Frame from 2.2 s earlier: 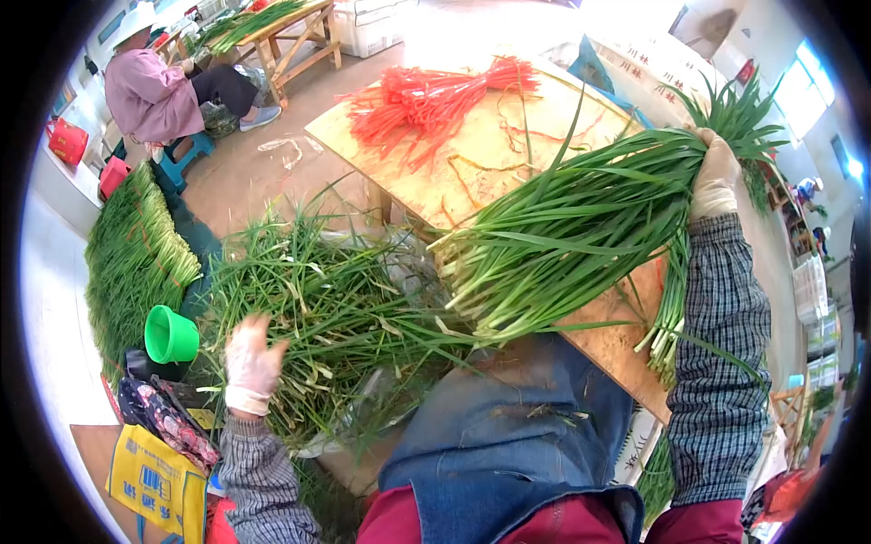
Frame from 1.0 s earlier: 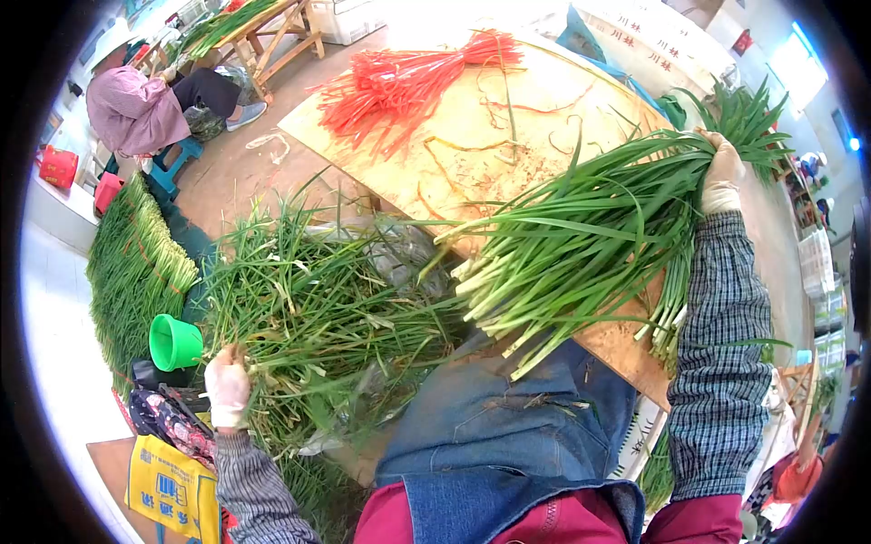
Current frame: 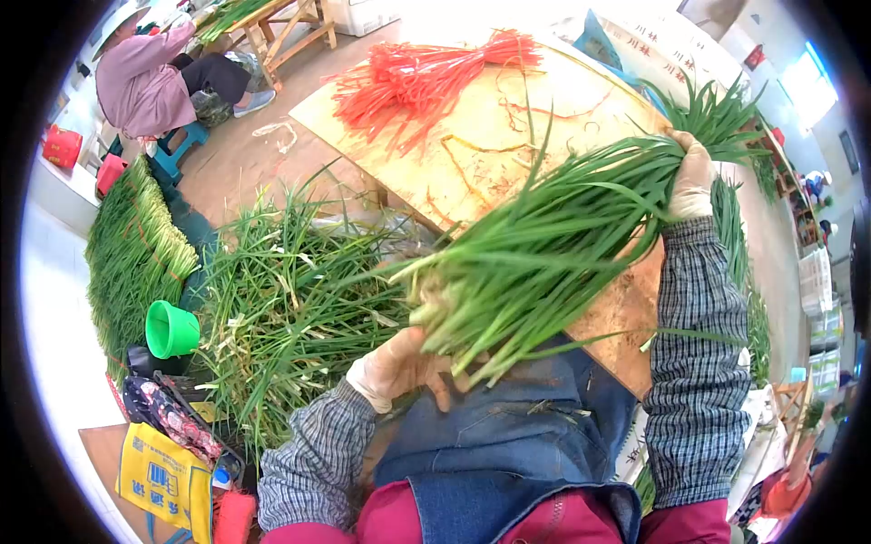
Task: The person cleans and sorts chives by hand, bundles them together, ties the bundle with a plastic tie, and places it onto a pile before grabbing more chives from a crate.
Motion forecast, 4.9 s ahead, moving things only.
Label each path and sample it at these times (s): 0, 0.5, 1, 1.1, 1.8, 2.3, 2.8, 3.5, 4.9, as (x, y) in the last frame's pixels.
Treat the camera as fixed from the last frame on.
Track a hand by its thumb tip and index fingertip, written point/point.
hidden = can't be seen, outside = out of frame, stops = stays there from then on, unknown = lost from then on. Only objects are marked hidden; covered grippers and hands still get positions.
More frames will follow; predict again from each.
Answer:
large bunch of chives: (565, 238) (570, 239) (583, 238) (569, 233) (569, 246) (571, 247) (567, 246) (566, 241) (565, 232)
left hand: (417, 318)/(467, 309) (291, 328)/(283, 322) (452, 260)/(447, 266) (409, 269)/(408, 274) (377, 293)/(387, 281) (451, 260)/(442, 247) (450, 316)/(445, 297) (318, 289)/(327, 293) (481, 277)/(462, 266)
right hand: (675, 128)/(667, 125) (688, 146)/(684, 144) (706, 125)/(697, 115) (702, 119)/(693, 110) (693, 137)/(690, 135) (696, 135)/(692, 131) (689, 141)/(689, 142) (687, 138)/(688, 142) (678, 142)/(679, 152)

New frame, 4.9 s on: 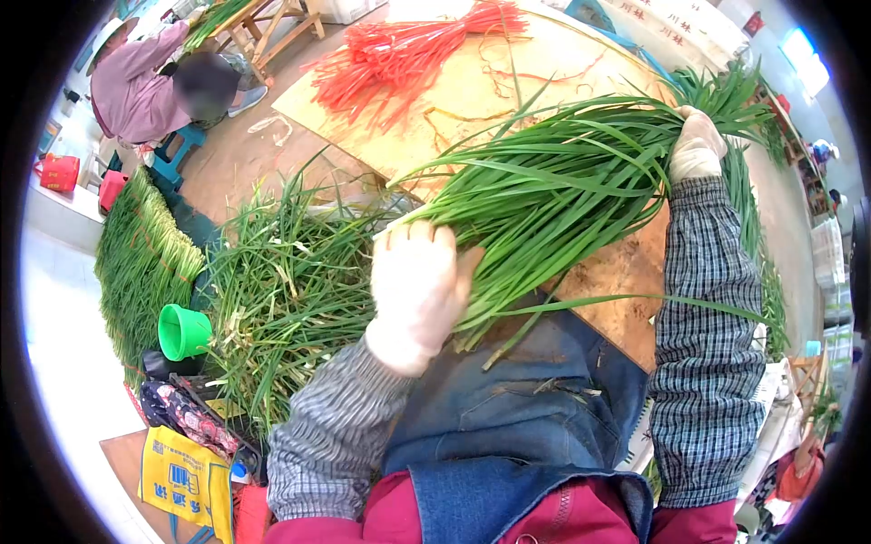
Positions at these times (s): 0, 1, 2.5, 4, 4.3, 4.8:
large bunch of chives: (558, 197) (546, 190) (550, 188) (557, 212) (551, 213) (547, 203)
small bunch of chives: hidden hidden hidden (350, 303) (240, 312) (314, 266)
left hand: (467, 250)/(446, 240) (494, 313)/(500, 278) (450, 269)/(432, 271) (299, 341)/(300, 343) (216, 378)/(221, 379) (279, 341)/(273, 329)
right hand: (677, 99)/(679, 110) (663, 135)/(667, 123) (675, 93)/(682, 103) (687, 118)/(679, 115) (689, 118)/(676, 113) (688, 27)/(652, 30)

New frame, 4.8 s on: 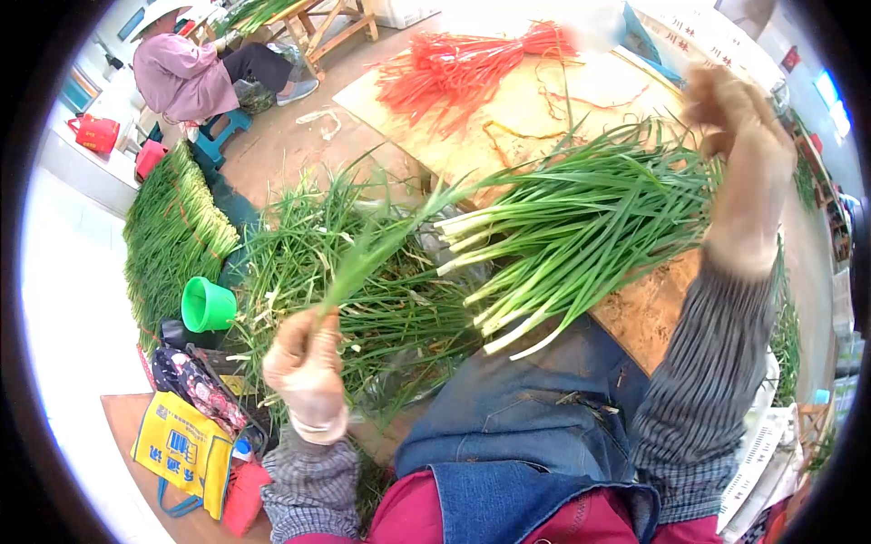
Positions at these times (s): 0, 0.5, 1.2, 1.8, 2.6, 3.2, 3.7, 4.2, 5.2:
small bunch of chives: (374, 252) (510, 263) (550, 286) (666, 316) (607, 315) (620, 321) (624, 319) (625, 321) (624, 326)
left hand: (328, 317)/(325, 306) (365, 349)/(369, 345) (507, 372)/(506, 374) (431, 350)/(423, 353) (543, 393)/(543, 388) (566, 385)/(563, 379) (566, 364)/(563, 367) (563, 355)/(560, 360) (566, 386)/(562, 382)
right hand: (725, 75)/(696, 75) (499, 300)/(487, 303) (533, 339)/(523, 326) (662, 336)/(643, 327) (576, 353)/(567, 354) (592, 353)/(576, 349) (589, 355)/(584, 356) (595, 356)/(590, 357) (589, 370)/(582, 371)

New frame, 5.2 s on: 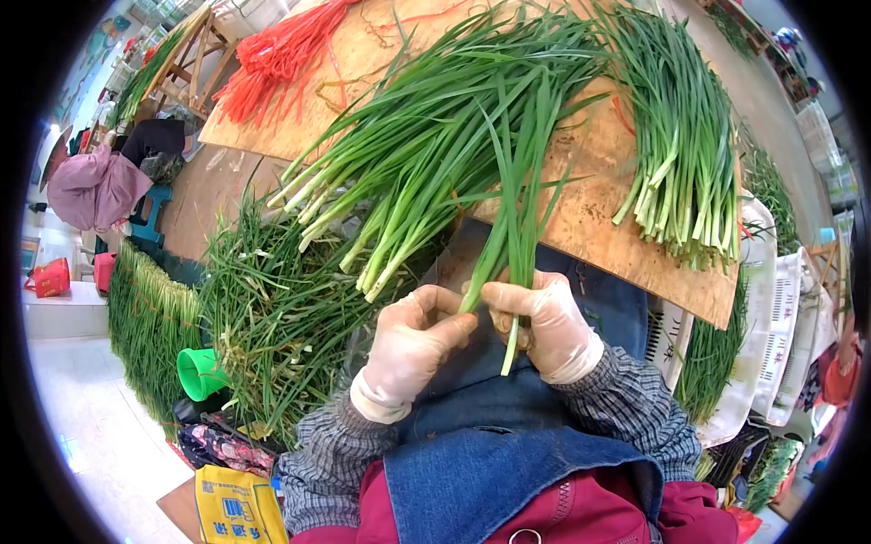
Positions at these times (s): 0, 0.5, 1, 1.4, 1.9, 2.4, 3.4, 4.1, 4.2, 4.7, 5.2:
small bunch of chives: (517, 220) (524, 224) (528, 222) (559, 222) (529, 224) (524, 219) (511, 203) (541, 194) (549, 189) (629, 154) (631, 181)
left hand: (471, 316)/(469, 312) (472, 313)/(481, 318) (489, 302)/(485, 305) (462, 284)/(464, 289) (485, 309)/(494, 292) (291, 371)/(302, 355) (457, 286)/(455, 295) (380, 315)/(365, 285) (467, 248)/(460, 205) (302, 119)/(310, 132) (593, 225)/(600, 186)
right hand: (488, 288)/(484, 292) (495, 291)/(495, 298) (499, 291)/(497, 293) (524, 277)/(524, 282) (505, 284)/(504, 293) (495, 286)/(494, 288) (467, 252)/(467, 263) (517, 264)/(499, 254) (521, 260)/(502, 251) (626, 254)/(584, 227) (653, 309)/(591, 281)

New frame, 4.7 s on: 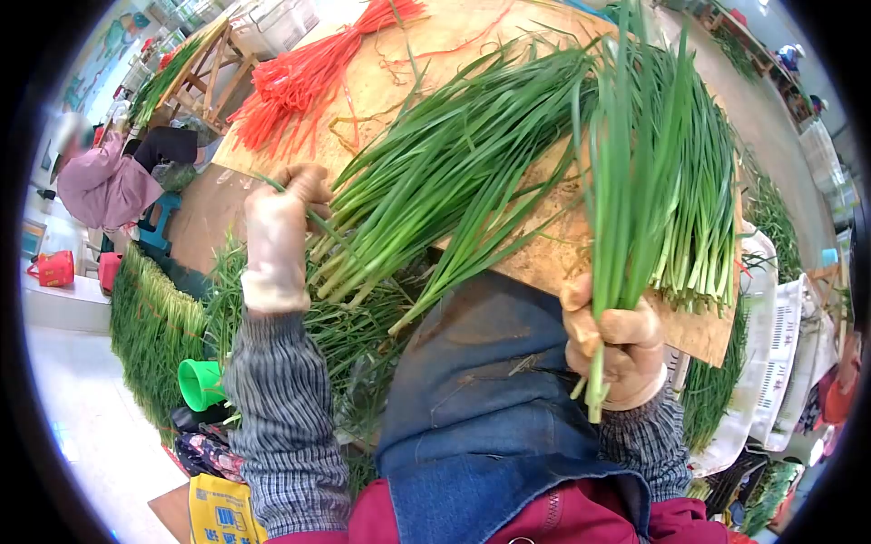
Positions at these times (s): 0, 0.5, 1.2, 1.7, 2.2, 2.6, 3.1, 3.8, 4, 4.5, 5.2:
small bunch of chives: (626, 224) (626, 254) (637, 238) (573, 256) (528, 250) (528, 247) (530, 240) (512, 241) (515, 240) (522, 239) (533, 237)
left hand: (317, 165)/(324, 176) (589, 284)/(600, 243) (166, 353)/(148, 341) (422, 310)/(417, 301) (428, 356)/(431, 345) (301, 378)/(292, 371) (421, 345)/(419, 336) (457, 343)/(458, 340) (380, 373)/(383, 375) (466, 359)/(466, 349) (409, 337)/(393, 323)
right hand: (615, 320)/(579, 293) (636, 371)/(581, 344) (630, 352)/(567, 295) (508, 335)/(488, 319) (476, 320)/(467, 298) (494, 314)/(475, 298) (479, 302)/(477, 302) (465, 307)/(466, 303) (469, 311)/(465, 296) (479, 315)/(464, 300) (495, 314)/(479, 293)

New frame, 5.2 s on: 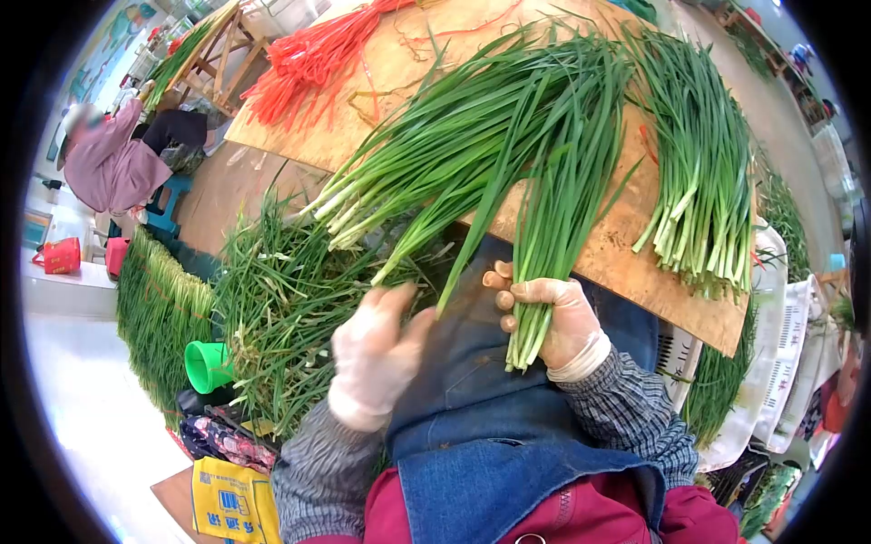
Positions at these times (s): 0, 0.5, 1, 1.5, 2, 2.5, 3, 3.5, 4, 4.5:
large bunch of chives: (449, 139) (449, 139) (449, 139) (449, 139) (449, 139) (449, 139) (449, 139) (449, 139) (442, 121) (435, 130)
small bunch of chives: (558, 211) (540, 212) (551, 202) (551, 211) (557, 212) (601, 196) (587, 200) (578, 190) (580, 164) (575, 158)
left hand: (430, 310)/(413, 295) (465, 310)/(467, 311) (385, 290)/(367, 273) (448, 315)/(461, 317) (468, 316)/(471, 314) (273, 349)/(284, 352) (461, 299)/(451, 287) (331, 342)/(332, 338) (370, 229)/(355, 213) (427, 288)/(426, 265)
right hand: (520, 287)/(503, 267) (497, 276)/(485, 257) (518, 279)/(499, 260) (497, 275)/(498, 279) (498, 286)/(493, 263) (553, 250)/(542, 236) (541, 267)/(533, 251) (536, 251)/(525, 234) (587, 198)/(573, 217) (446, 240)/(450, 260)

